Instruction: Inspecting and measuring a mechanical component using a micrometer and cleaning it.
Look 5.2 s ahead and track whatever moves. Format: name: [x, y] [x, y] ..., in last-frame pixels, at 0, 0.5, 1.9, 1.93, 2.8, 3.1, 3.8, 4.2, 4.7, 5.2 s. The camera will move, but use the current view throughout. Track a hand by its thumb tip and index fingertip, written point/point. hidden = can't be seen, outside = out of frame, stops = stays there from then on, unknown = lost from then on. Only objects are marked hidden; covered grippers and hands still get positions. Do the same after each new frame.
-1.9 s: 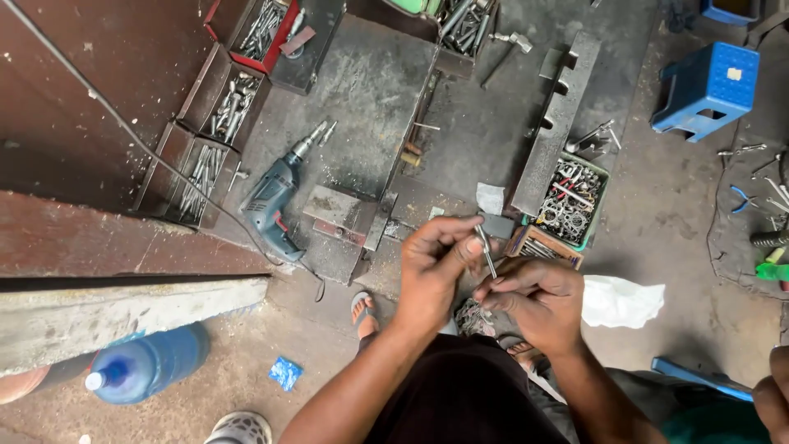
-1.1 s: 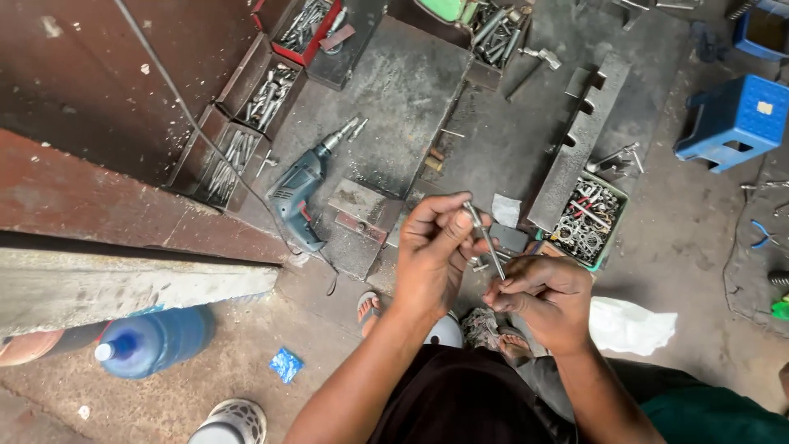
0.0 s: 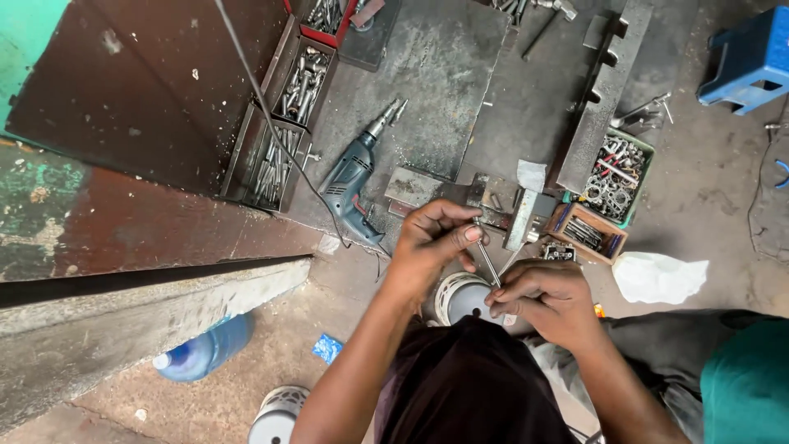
steel engine valve: [488, 263] [481, 239] [395, 149] [397, 149] [360, 207] [425, 119] hidden hidden hidden hidden
blue-framed micrometer: outside outside outside outside outside outside outside outside [362, 15] [377, 69]
small metal valve guide: [476, 223] [472, 216] [392, 117] [393, 118] hidden hidden hidden hidden hidden [335, 130]
left hand: [478, 232]/[477, 215] [474, 233]/[471, 207] [386, 115]/[391, 108] [386, 114]/[393, 107] [356, 43]/[357, 32] [351, 92]/[359, 78] [362, 116]/[359, 112] [338, 134]/[339, 130] [342, 138]/[345, 134] [333, 129]/[339, 120]
right hand: [492, 303]/[497, 298] [484, 264]/[485, 259] [390, 185]/[394, 180] [392, 184]/[397, 179] [380, 226]/[378, 226] [422, 134]/[422, 138] [393, 53]/[396, 51] [361, 26]/[372, 10] [350, 46]/[360, 18] [375, 70]/[378, 65]

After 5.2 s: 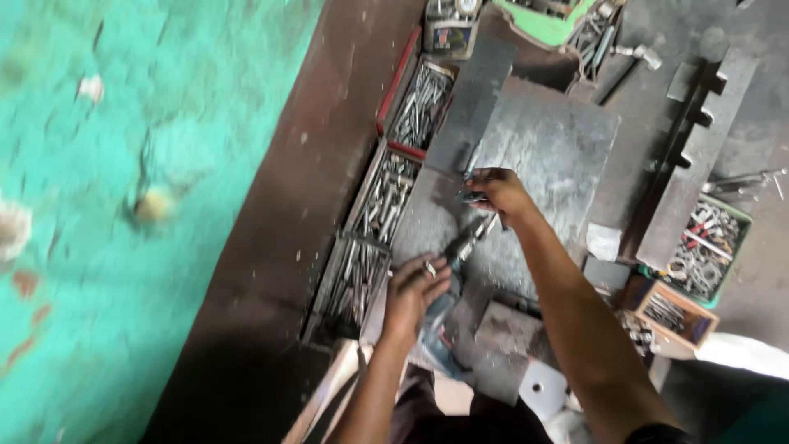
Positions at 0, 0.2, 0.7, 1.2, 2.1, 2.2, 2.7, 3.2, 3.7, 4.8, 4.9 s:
blue-framed micrometer: [472, 181] [516, 235] [607, 331] [635, 377] outside outside outside [583, 335] [588, 362] [599, 364] [602, 369]
small metal valve guide: [430, 268] [451, 275] [551, 344] [576, 379] [586, 409] [601, 424] [588, 414] [568, 380] [565, 387] [567, 393] [571, 396]
left hand: [430, 270]/[434, 253] [445, 278]/[452, 263] [552, 353]/[550, 333] [575, 391]/[573, 367] [579, 412]/[579, 393] [590, 427]/[593, 409] [578, 419]/[575, 396] [565, 385]/[548, 369] [555, 388]/[538, 383] [559, 384]/[545, 380] [560, 388]/[546, 383]
right hand: [470, 183]/[471, 172] [512, 257]/[512, 239] [576, 353]/[586, 325] [661, 348]/[621, 316] [667, 411]/[644, 363] [697, 415]/[646, 356] outside/[645, 383] [591, 347]/[574, 347] [587, 370]/[586, 360] [596, 378]/[592, 369] [599, 382]/[599, 369]

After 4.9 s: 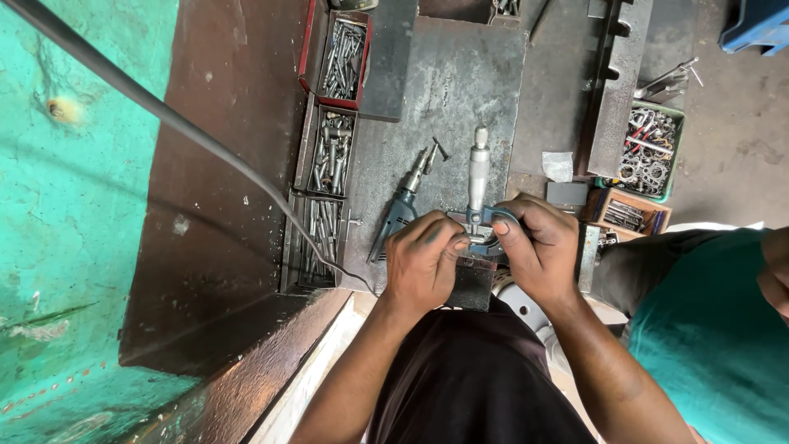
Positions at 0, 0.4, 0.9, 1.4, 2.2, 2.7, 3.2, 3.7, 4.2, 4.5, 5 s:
blue-framed micrometer: [478, 196] [483, 195] [476, 202] [496, 211] [499, 186] [489, 184] [487, 189] stops
small metal valve guide: [475, 237] [479, 239] [474, 241] [441, 218] hidden hidden hidden hidden hidden hidden hidden
small metal valve guide: hidden hidden hidden hidden [445, 212] [481, 225] [484, 228] [480, 231] stops
left hand: [464, 232]/[456, 235] [470, 236]/[464, 234] [468, 238]/[465, 243] [430, 222]/[445, 231] [439, 215]/[438, 191] [472, 232]/[469, 218] [472, 232]/[467, 221] [465, 233]/[463, 222] [472, 241]/[467, 226] [468, 241]/[465, 231] [469, 242]/[469, 221]
right hand: [493, 219]/[497, 215] [498, 215]/[501, 214] [491, 226]/[498, 217] [510, 240]/[507, 231] [516, 204]/[511, 209] [506, 203]/[500, 202] [503, 206]/[500, 207] [501, 208]/[499, 207] stops

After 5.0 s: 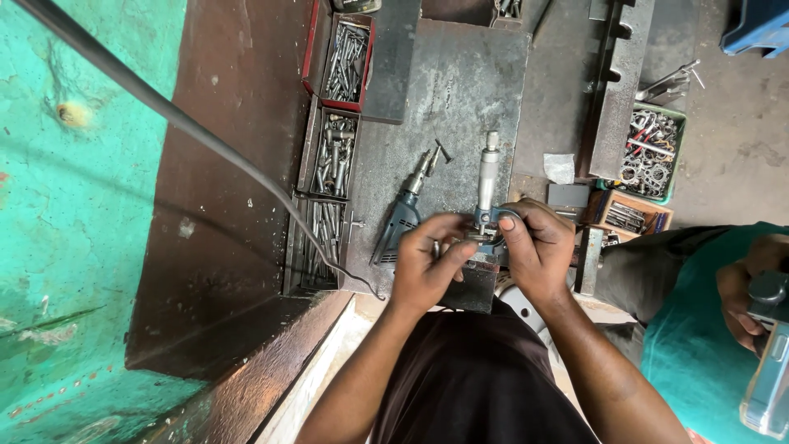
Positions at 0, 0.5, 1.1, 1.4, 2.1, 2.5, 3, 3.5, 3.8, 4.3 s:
blue-framed micrometer: [487, 195] [490, 198] [503, 208] [503, 209] [496, 196] [482, 204] [483, 196] [496, 206] [498, 203] [499, 194]
small metal valve guide: [480, 238] [479, 239] [486, 245] [487, 246] [489, 242] [488, 250] [485, 244] [494, 252] [497, 248] [474, 236]
left hand: [473, 244]/[472, 223] [486, 246]/[484, 229] [489, 253]/[489, 237] [492, 253]/[492, 243] [489, 252]/[481, 234] [478, 250]/[476, 248] [485, 246]/[472, 238] [486, 246]/[486, 247] [485, 235]/[486, 249] [416, 217]/[443, 226]
right hand: [501, 215]/[500, 215] [503, 217]/[503, 218] [521, 185]/[487, 172] [523, 192]/[492, 179] [507, 223]/[506, 221] [499, 229]/[503, 228] [505, 216]/[496, 232] [515, 233]/[510, 232] [517, 228]/[512, 227] [518, 215]/[506, 220]

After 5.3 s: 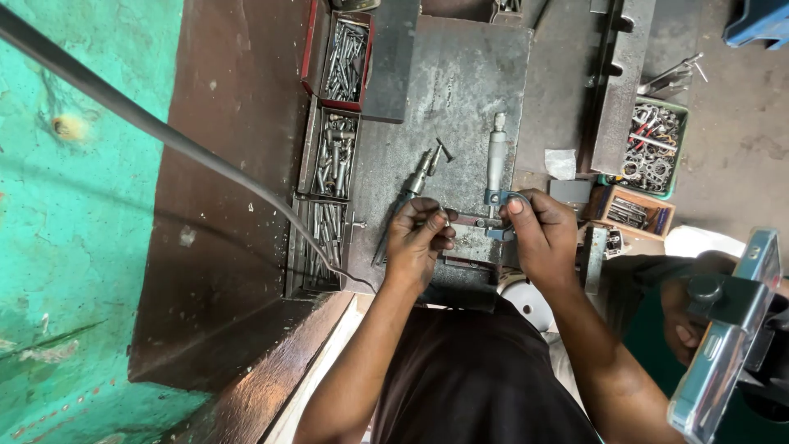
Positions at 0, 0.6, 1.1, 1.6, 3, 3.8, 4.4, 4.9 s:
blue-framed micrometer: [496, 180] [481, 176] [480, 180] [487, 181] [501, 203] [467, 175] stops
blue corded electric drill: [398, 216] [398, 216] [398, 216] [398, 216] [398, 216] [398, 216] [396, 219] [360, 246]
small metal valve guide: [445, 222] [476, 225] [478, 225] [488, 230] [480, 235] [421, 177] [397, 153] [397, 153]
left hand: [443, 212]/[438, 204] [470, 233]/[469, 218] [470, 230]/[468, 216] [477, 235]/[473, 223] [469, 243]/[469, 231] [399, 176]/[397, 163] [419, 205]/[400, 188] [378, 267]/[359, 245]
right hand: [513, 201]/[503, 212] [496, 199]/[491, 209] [497, 202]/[498, 209] [505, 207]/[505, 216] [492, 245]/[501, 219] [468, 180]/[472, 181] [457, 187]/[461, 182] [362, 235]/[360, 218]

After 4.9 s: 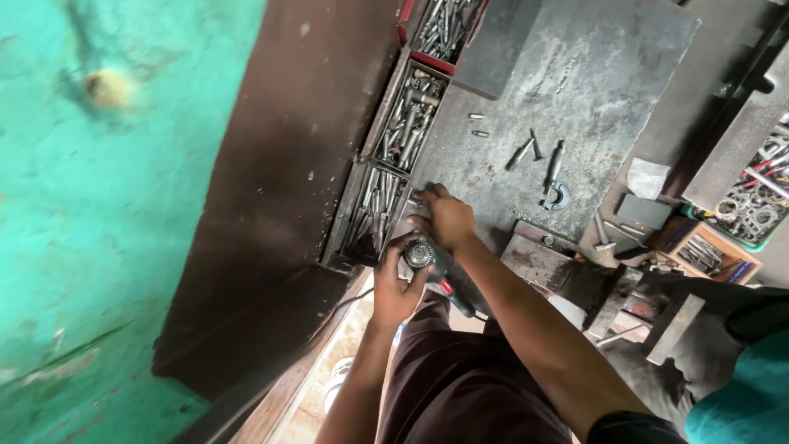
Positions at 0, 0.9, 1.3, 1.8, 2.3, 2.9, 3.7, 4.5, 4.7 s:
blue corded electric drill: [425, 263] [499, 294] [499, 306] [482, 303] [491, 293] [503, 285] [483, 272] [513, 313] [507, 309]
T-shaped chuck key: [417, 201] [478, 234] [513, 253] [498, 254] [506, 236] [515, 216] [491, 223] [527, 239] [537, 244]
left hand: [429, 268]/[415, 240] [496, 246]/[494, 214] [502, 248]/[486, 214] [485, 255]/[485, 214] [491, 248]/[487, 211] [504, 248]/[494, 218] [495, 252]/[471, 222] [503, 263]/[507, 230] [504, 262]/[503, 229]
right hand: [417, 219]/[419, 198] [540, 258]/[524, 239] [515, 260]/[519, 241] [511, 244]/[498, 248] [506, 227]/[495, 224] [518, 219]/[513, 214] [495, 230]/[482, 224] [542, 229]/[535, 224] [548, 251]/[543, 247]

